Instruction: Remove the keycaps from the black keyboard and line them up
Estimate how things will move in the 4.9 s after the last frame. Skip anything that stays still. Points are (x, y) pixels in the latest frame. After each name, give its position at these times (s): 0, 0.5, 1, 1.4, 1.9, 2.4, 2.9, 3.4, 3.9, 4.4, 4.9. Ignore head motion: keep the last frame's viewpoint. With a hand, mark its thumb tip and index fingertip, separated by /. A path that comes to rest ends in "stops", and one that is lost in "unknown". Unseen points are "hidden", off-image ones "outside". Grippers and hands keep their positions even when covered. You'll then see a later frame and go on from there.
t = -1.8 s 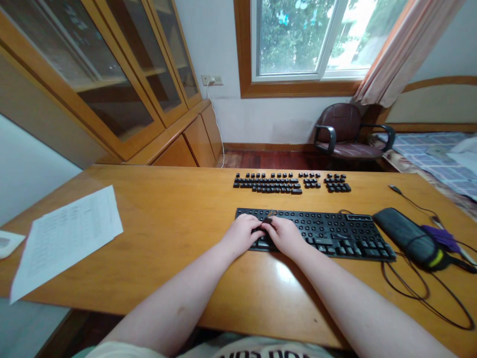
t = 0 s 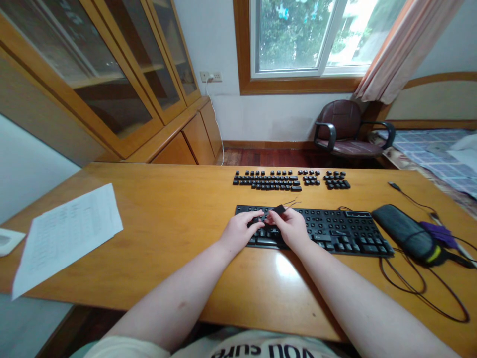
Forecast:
black keycap: (262, 218) (244, 205) (246, 182) (247, 189) (252, 183) (253, 188) hidden hidden hidden hidden hidden
left hand: (262, 224)/(263, 214) (242, 202)/(247, 201) (245, 185)/(248, 180) (247, 191)/(250, 187) (253, 184)/(254, 182) (254, 188)/(255, 186) (256, 188)/(258, 187) (250, 189)/(248, 186) (248, 190)/(247, 189) (249, 189)/(248, 188) (249, 188)/(249, 183)

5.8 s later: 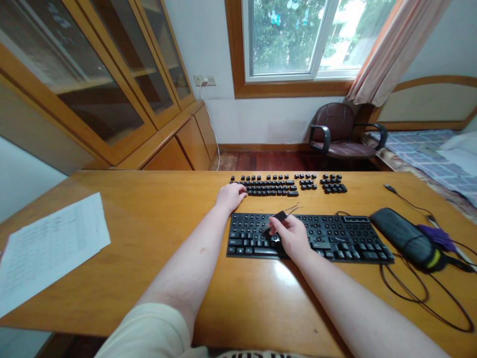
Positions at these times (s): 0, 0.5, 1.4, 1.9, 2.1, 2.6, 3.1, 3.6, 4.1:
black wire keycap puller: (280, 216) (280, 215) (260, 223) (257, 230) (261, 224) (267, 225) (267, 227) (270, 222) (273, 220)
black keycap: hidden hidden hidden hidden hidden hidden (253, 230) (252, 232) (236, 217)
left hand: (246, 194)/(245, 193) (243, 183)/(244, 182) (254, 242)/(254, 228) (254, 240)/(254, 232) (254, 241)/(254, 231) (255, 237)/(257, 228) (253, 233)/(256, 226) (252, 231)/(253, 230) (239, 221)/(234, 218)
right hand: (272, 219)/(270, 224) (271, 219)/(270, 219) (258, 227)/(257, 231) (254, 235)/(252, 237) (257, 228)/(257, 235) (261, 227)/(255, 227) (260, 229)/(252, 229) (265, 226)/(256, 228) (267, 222)/(259, 225)

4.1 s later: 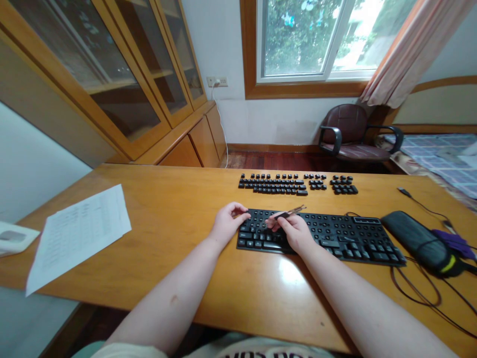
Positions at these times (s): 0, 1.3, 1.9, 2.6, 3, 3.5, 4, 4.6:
black keycap: (246, 212) (252, 186) (249, 187) (249, 189) (253, 191) stops
left hand: (249, 215)/(244, 213) (252, 188)/(255, 182) (250, 191)/(252, 183) (250, 191)/(251, 186) (254, 193)/(257, 190) stops

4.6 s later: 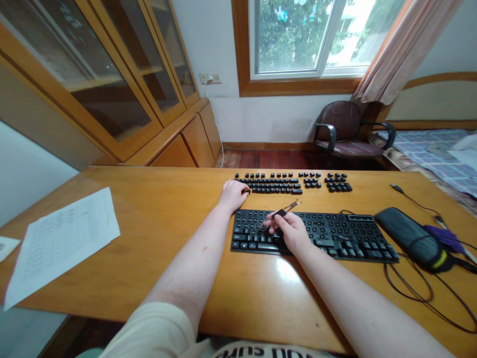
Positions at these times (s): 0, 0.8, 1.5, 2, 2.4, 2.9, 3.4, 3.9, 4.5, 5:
black wire keycap puller: (280, 213) (280, 213) (281, 213) (281, 213) (281, 213) (281, 212) (281, 212) (281, 213) (268, 218) (256, 214)
left hand: (248, 192)/(249, 191) (246, 189)/(246, 186) (243, 192)/(243, 190) (242, 191)/(245, 190) (241, 192)/(241, 190) (245, 191)/(245, 189) (245, 192)/(246, 190) (244, 188)/(244, 187) (245, 237)/(247, 225) (248, 236)/(250, 226)
right hand: (275, 215)/(268, 217) (275, 215)/(269, 218) (275, 215)/(269, 218) (276, 215)/(268, 218) (276, 215)/(269, 218) (276, 215)/(269, 218) (276, 214)/(269, 218) (276, 215)/(269, 218) (263, 222)/(260, 224) (254, 218)/(256, 226)

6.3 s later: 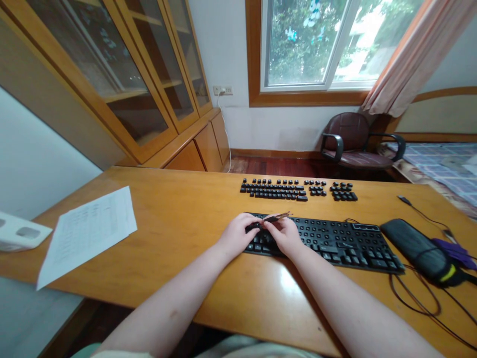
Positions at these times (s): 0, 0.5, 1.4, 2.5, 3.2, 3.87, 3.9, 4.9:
black wire keycap puller: (271, 220) (277, 213) (275, 218) (280, 207) (280, 207) (285, 205) stops
black keycap: hidden hidden (263, 219) (267, 221) (266, 221) (247, 208) (246, 207) (246, 189)
left hand: (258, 228)/(263, 222) (264, 224)/(265, 215) (265, 225)/(263, 215) (264, 225)/(268, 217) (265, 224)/(266, 217) (252, 211)/(252, 207) (251, 210)/(250, 206) (246, 194)/(249, 189)
right hand: (265, 222)/(262, 223) (272, 217)/(268, 215) (269, 220)/(264, 218) (276, 211)/(273, 212) (276, 211)/(272, 212) (281, 208)/(278, 209) stops

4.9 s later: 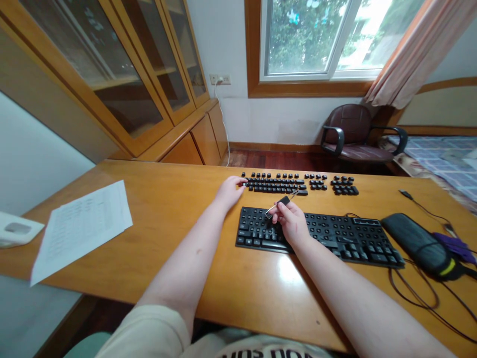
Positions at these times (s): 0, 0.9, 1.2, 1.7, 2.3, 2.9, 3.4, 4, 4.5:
black wire keycap puller: (283, 201) (284, 202) (283, 202) (284, 202) (278, 204) (261, 211) (260, 211) (260, 210) (252, 218)
left hand: (244, 189)/(248, 184) (245, 192)/(246, 189) (245, 192)/(246, 189) (246, 191)/(247, 188) (245, 186)/(247, 183) (247, 233)/(250, 221) (248, 234)/(252, 221) (248, 234)/(251, 220) (248, 235)/(249, 225)
right hand: (279, 204)/(276, 205) (279, 204)/(276, 205) (279, 204)/(276, 206) (279, 204)/(276, 206) (273, 207)/(269, 209) (257, 217)/(258, 216) (255, 216)/(257, 217) (253, 215)/(257, 218) (250, 222)/(249, 223)

